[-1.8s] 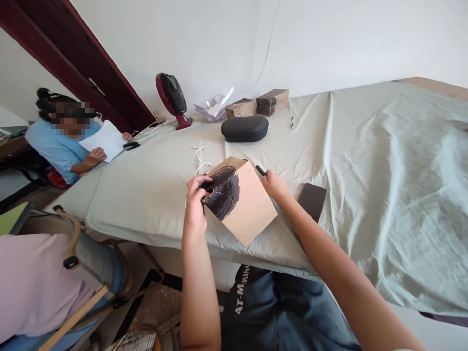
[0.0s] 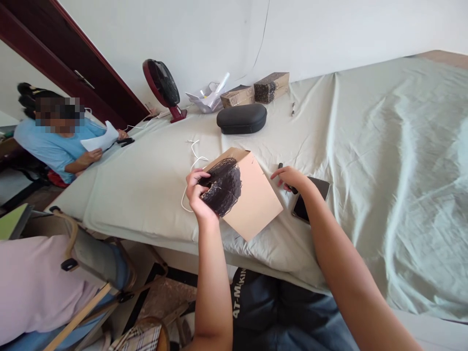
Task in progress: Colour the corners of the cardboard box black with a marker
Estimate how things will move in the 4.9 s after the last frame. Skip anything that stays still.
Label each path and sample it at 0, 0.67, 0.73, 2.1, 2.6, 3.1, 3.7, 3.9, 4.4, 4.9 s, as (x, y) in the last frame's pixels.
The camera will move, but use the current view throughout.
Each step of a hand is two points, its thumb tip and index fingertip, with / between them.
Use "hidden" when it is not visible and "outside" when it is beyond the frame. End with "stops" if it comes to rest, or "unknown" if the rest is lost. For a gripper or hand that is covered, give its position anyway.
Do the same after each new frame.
cardboard box with blackened corner: (241, 192) (241, 191) (240, 191) hidden hidden (242, 185) (238, 194) (235, 193) (222, 190) (218, 185)
black marker: (287, 183) (291, 157) (294, 149) (258, 234) (251, 246) (281, 252) (317, 215) (321, 219) (258, 241) (288, 185)
right hand: (278, 178)/(271, 179) (294, 148)/(275, 159) (289, 149)/(273, 157) (238, 221)/(239, 221) (237, 226)/(235, 229) (252, 224)/(252, 224) (289, 202)/(290, 210) (289, 201)/(290, 209) (233, 231)/(237, 232) (276, 184)/(278, 174)

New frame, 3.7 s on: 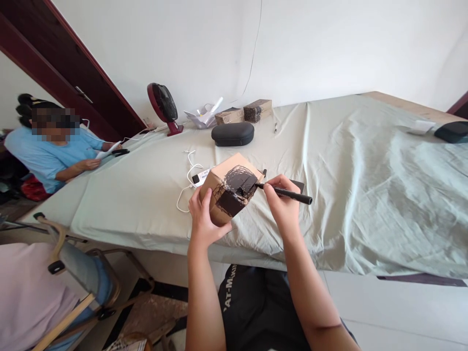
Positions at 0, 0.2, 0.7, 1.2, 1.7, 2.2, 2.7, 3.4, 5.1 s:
cardboard box with blackened corner: (230, 187) (228, 187) (217, 185) (213, 184) (217, 181) stops
black marker: (285, 193) (287, 195) (245, 216) (270, 182) (266, 184) (266, 179) (265, 171) (264, 159) (263, 167)
black marker cap: (264, 173) (264, 173) (264, 173) (264, 173) (264, 173) (264, 171) (265, 165) (262, 153) hidden
left hand: (227, 220)/(211, 189) (225, 219)/(205, 189) (227, 215)/(191, 185) (224, 206)/(191, 192) (227, 207)/(198, 191) (228, 208)/(198, 192) (228, 208)/(199, 191) stops
right hand: (267, 186)/(267, 192) (267, 185)/(268, 191) (226, 209)/(230, 210) (260, 180)/(262, 174) (263, 194)/(260, 184) (260, 187)/(264, 175) (266, 173)/(266, 169) (262, 158)/(262, 157) (255, 167)/(257, 169)

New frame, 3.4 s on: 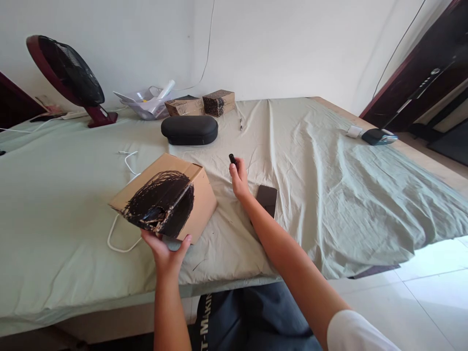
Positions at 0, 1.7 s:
black marker: (234, 164) (233, 175)
right hand: (232, 164)/(230, 162) (223, 174)/(226, 178)

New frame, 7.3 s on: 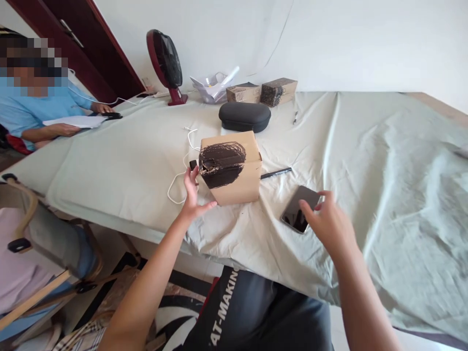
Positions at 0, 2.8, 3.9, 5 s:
cardboard box with blackened corner: (231, 169) (244, 158) (225, 143) (244, 137)
black smartphone: (301, 209) (271, 105) (273, 162) (273, 162)
left hand: (218, 205)/(196, 172) (226, 161)/(231, 156) (228, 163)/(221, 152) (210, 159)/(219, 156)
right hand: (301, 202)/(318, 195) (270, 101)/(263, 105) (265, 137)/(257, 141) (275, 133)/(271, 120)

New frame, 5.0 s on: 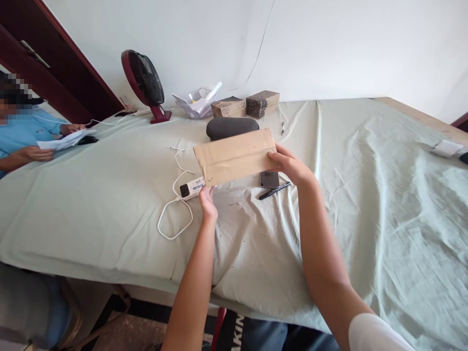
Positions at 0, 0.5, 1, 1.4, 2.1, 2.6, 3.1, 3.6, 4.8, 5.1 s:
cardboard box with blackened corner: (236, 158) (238, 165) (247, 171) (252, 163) (250, 169) (246, 162) (248, 167) (246, 155) (245, 155) (243, 151)
left hand: (202, 184)/(211, 178) (203, 185)/(214, 179) (228, 192)/(221, 178) (235, 196)/(229, 177) (234, 197)/(220, 173) (234, 199)/(212, 171) (236, 204)/(217, 174) (235, 202)/(217, 173) (232, 197)/(208, 170) (233, 197)/(211, 171)

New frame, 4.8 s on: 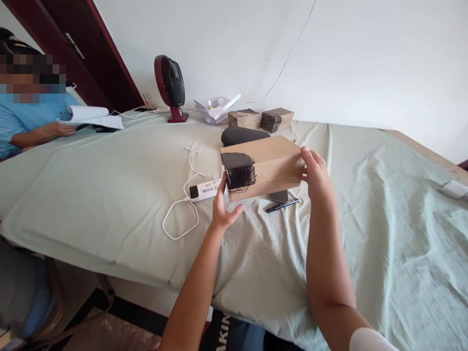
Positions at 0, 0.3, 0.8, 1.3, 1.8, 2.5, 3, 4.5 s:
cardboard box with blackened corner: (263, 168) (261, 163) (261, 171) (255, 176) (256, 182) (263, 186) (263, 180) (260, 235)
left hand: (244, 206)/(224, 177) (244, 206)/(226, 178) (240, 206)/(223, 179) (234, 198)/(218, 180) (228, 202)/(218, 181) (232, 198)/(227, 185) (221, 195)/(226, 184) (230, 279)/(221, 218)

